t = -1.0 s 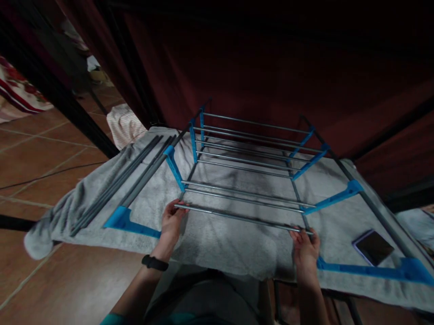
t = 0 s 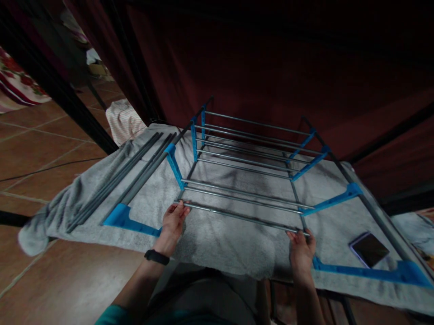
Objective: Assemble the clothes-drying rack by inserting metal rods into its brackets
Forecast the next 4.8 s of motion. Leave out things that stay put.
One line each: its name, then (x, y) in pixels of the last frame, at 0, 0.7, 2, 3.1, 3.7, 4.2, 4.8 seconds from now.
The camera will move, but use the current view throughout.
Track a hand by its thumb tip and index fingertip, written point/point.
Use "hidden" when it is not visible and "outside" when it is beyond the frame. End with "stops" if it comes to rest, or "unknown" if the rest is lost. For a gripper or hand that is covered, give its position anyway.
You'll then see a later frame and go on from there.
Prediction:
gray metal rod: (239, 217) (240, 216) (239, 214) (232, 212) (236, 211) (230, 203) (256, 206)
left hand: (184, 202)/(180, 207) (189, 204)/(185, 203) (196, 201)/(195, 203) (211, 206)/(203, 206) (219, 202)/(214, 201) (227, 189)/(228, 193) (268, 210)/(268, 202)
right hand: (297, 232)/(306, 232) (298, 233)/(308, 233) (299, 232)/(306, 232) (297, 227)/(301, 230) (301, 238)/(307, 241) (276, 235)/(276, 240) (267, 230)/(270, 233)

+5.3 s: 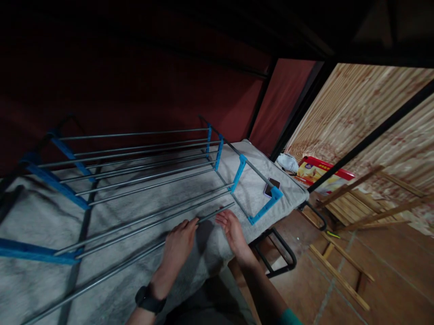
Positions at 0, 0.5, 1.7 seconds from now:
gray metal rod: (167, 241) (164, 247) (168, 250)
left hand: (194, 226)/(199, 220) (195, 230)/(200, 224) (199, 231)/(202, 229)
right hand: (223, 211)/(223, 213) (223, 207)/(220, 213) (209, 217)/(211, 219)

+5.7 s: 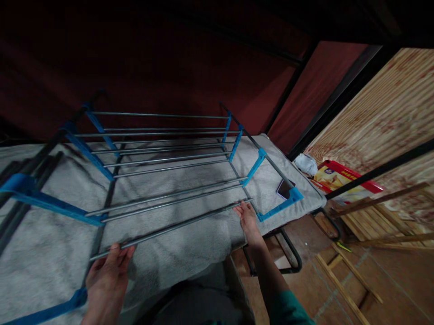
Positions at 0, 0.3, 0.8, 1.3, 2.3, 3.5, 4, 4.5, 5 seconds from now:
gray metal rod: (186, 222) (189, 220) (189, 221) (190, 222) (186, 221) (191, 219) (185, 216) (164, 204) (141, 195)
left hand: (122, 243)/(114, 255) (127, 243)/(120, 244) (121, 237)/(114, 248) (130, 238)/(122, 243) unknown
right hand: (240, 198)/(244, 207) (241, 202)/(245, 207) (243, 207)/(245, 207) (246, 206)/(249, 204) (242, 204)/(246, 205) unknown

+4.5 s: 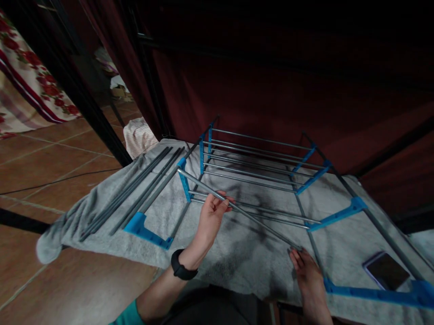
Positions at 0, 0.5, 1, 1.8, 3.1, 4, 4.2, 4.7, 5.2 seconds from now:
gray metal rod: (234, 206) (223, 192) (225, 184) (266, 208) (240, 228) (250, 235) stops
left hand: (231, 199)/(224, 196) (237, 201)/(234, 194) (245, 211)/(243, 203) (241, 219)/(250, 213) (216, 224)/(223, 223) (198, 224)/(204, 223) (197, 223)/(200, 222) (195, 224)/(202, 221) (197, 223)/(204, 221)
right hand: (302, 254)/(304, 254) (270, 244)/(269, 243) (254, 242)/(252, 241) (257, 238)/(257, 237) (306, 237)/(303, 239) (311, 246)/(312, 254) (311, 247)/(312, 255) (314, 251)/(314, 256) (312, 248)/(313, 252)

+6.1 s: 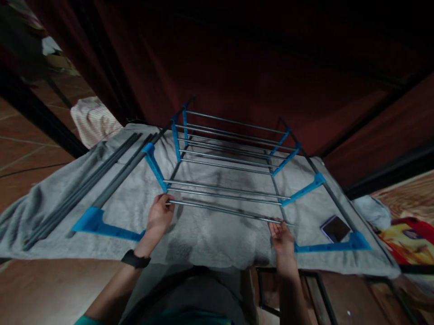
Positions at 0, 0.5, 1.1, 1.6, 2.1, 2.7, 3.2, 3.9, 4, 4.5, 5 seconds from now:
gray metal rod: (229, 211) (218, 206) (216, 197) (213, 191) (215, 191) (206, 190) (209, 185) (227, 201) (227, 204) (226, 207) (231, 204)
left hand: (171, 204)/(173, 200) (169, 192)/(158, 188) (204, 192)/(194, 174) (227, 196)/(223, 183) (230, 198)/(226, 187) (228, 197)/(222, 187) (225, 194)/(221, 183) (223, 206)/(227, 198) (222, 207)/(227, 201) (215, 209)/(221, 205) (199, 207)/(199, 205)
right hand: (281, 220)/(282, 224) (276, 217)/(282, 224) (262, 216)/(268, 219) (251, 217)/(254, 222) unknown

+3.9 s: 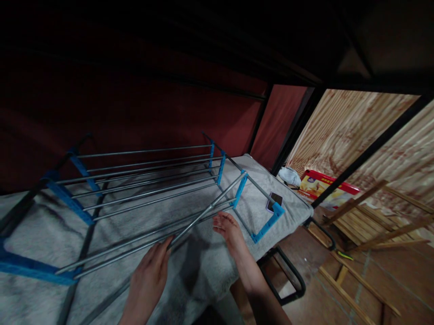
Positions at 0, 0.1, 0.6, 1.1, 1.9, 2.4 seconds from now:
gray metal rod: (173, 242) (175, 244) (176, 249) (181, 241) (178, 258) (182, 257)
left hand: (168, 252)/(173, 238) (168, 253)/(175, 240) (164, 259)/(172, 249) (141, 272)/(142, 269) (122, 299)/(138, 280) (135, 295)/(144, 279)
right hand: (219, 218)/(220, 215) (222, 216)/(222, 213) (222, 211)/(224, 213) (222, 203)/(226, 212) (224, 226)/(226, 230) (226, 227)/(227, 230)

